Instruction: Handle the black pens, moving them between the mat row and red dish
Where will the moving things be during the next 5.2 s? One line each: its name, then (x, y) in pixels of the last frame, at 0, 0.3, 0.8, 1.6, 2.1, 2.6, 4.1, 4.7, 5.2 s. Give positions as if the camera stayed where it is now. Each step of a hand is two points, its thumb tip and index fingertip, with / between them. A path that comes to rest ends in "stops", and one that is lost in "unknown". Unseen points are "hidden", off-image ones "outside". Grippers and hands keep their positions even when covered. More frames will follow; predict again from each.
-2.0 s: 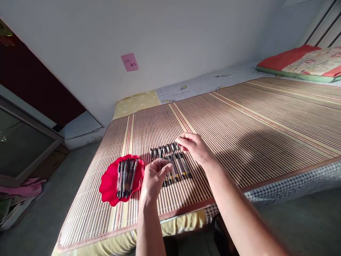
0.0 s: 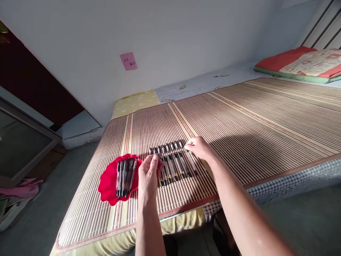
black pen: hidden hidden hidden hidden hidden hidden hidden (168, 153) (151, 162)
pen cap: hidden hidden hidden hidden hidden hidden hidden (171, 141) (199, 130)
left hand: (158, 154)/(161, 156) (161, 154)/(164, 156) (164, 154)/(166, 157) stops
right hand: (186, 147)/(188, 150) (182, 150)/(186, 152) (187, 152)/(187, 154) (189, 153)/(187, 156) (190, 153)/(190, 156) (189, 152)/(190, 155) (180, 140)/(178, 143) (169, 141)/(171, 146) (196, 131)/(196, 131)

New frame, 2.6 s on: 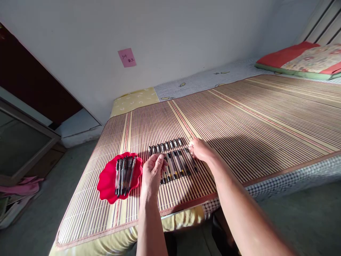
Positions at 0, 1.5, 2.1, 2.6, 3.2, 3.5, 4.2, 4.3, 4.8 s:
black pen: hidden hidden (167, 151) (150, 160) (153, 156) (154, 157) (157, 157) (158, 156) (158, 153)
pen cap: hidden hidden (170, 140) (198, 128) (186, 138) (185, 137) (185, 139) (185, 139) hidden
right hand: (189, 150)/(190, 153) (179, 138)/(178, 141) (168, 139)/(170, 144) (196, 129)/(196, 129) (184, 139)/(184, 137) (185, 139)/(184, 138) (184, 139)/(183, 138) (185, 140)/(183, 138) (166, 141)/(166, 143)

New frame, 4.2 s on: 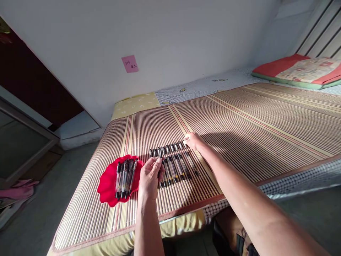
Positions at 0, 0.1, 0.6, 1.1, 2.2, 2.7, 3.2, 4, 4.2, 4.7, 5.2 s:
black pen: (159, 159) (160, 159) (160, 156) (166, 164) (171, 156) (171, 162) (166, 156) (172, 158) (198, 157) (197, 162) (198, 162)
thin pen refill: hidden hidden hidden hidden hidden (190, 138) (172, 152) hidden hidden hidden hidden
left hand: (162, 158)/(162, 161) (163, 158)/(162, 161) (164, 158)/(160, 160) (169, 158)/(171, 164) (171, 159)/(171, 169) (168, 161)/(171, 172) (168, 159)/(168, 168) (171, 156)/(172, 167) (166, 157)/(168, 164) (164, 158)/(165, 164) (164, 159)/(165, 164)
right hand: (185, 143)/(184, 142) (185, 143)/(184, 142) (168, 144)/(168, 146) (166, 148)/(167, 151) (174, 142)/(175, 146) (198, 124)/(199, 128) (177, 136)/(176, 139) (172, 143)/(173, 145) (188, 140)/(190, 142) (189, 148)/(191, 153) (194, 153)/(192, 153)

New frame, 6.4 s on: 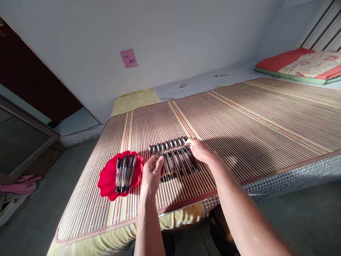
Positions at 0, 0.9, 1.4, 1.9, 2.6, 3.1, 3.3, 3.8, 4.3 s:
black pen: hidden hidden hidden hidden (118, 174) (118, 174) (118, 168) (140, 161) (173, 151)
left hand: (164, 155)/(165, 165) (165, 156)/(165, 165) (165, 155)/(165, 164) (165, 156)/(166, 163) (165, 155)/(166, 162) (144, 159)/(143, 162) (123, 169)/(120, 171) unknown
right hand: (192, 145)/(185, 145) (193, 147)/(186, 145) (193, 148)/(187, 146) (194, 152)/(190, 148) (192, 153)/(189, 148) (193, 150)/(191, 150) (192, 145)/(191, 144) (179, 138)/(177, 137) (177, 136)/(176, 140)

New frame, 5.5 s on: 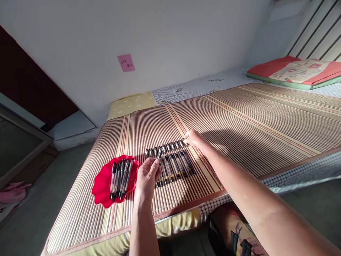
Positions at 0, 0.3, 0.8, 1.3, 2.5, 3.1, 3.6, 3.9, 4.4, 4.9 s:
black pen: (159, 156) (158, 157) (157, 158) (161, 159) (167, 157) (154, 157) (154, 153) (161, 155) (197, 158) (195, 162)
thin pen refill: hidden hidden hidden hidden hidden (182, 141) (160, 155) hidden hidden hidden
left hand: (160, 159)/(160, 164) (161, 159)/(158, 163) (162, 159)/(158, 161) (166, 159)/(163, 166) (165, 158)/(168, 169) (155, 160)/(159, 166) (156, 157)/(155, 163) (162, 157)/(164, 164) (150, 157)/(152, 159) (154, 157)/(156, 160)
right hand: (184, 142)/(184, 140) (176, 138)/(178, 138) (159, 148)/(161, 149) (161, 147)/(164, 150) (167, 142)/(166, 144) (187, 126)/(187, 128) (167, 138)/(165, 139) (158, 144)/(161, 147) (191, 144)/(190, 146) (189, 149)/(189, 149)

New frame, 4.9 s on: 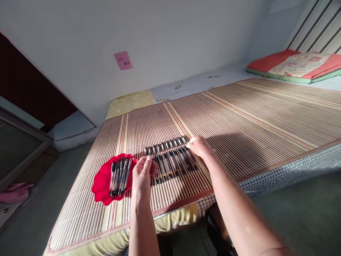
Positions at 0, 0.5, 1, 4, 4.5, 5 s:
black pen: hidden hidden hidden (112, 181) (114, 168) (157, 189)
left hand: (151, 155)/(154, 158) (153, 156)/(155, 158) (154, 155)/(156, 158) (81, 251)/(83, 250) (130, 173)/(127, 175) (157, 201)/(154, 196)

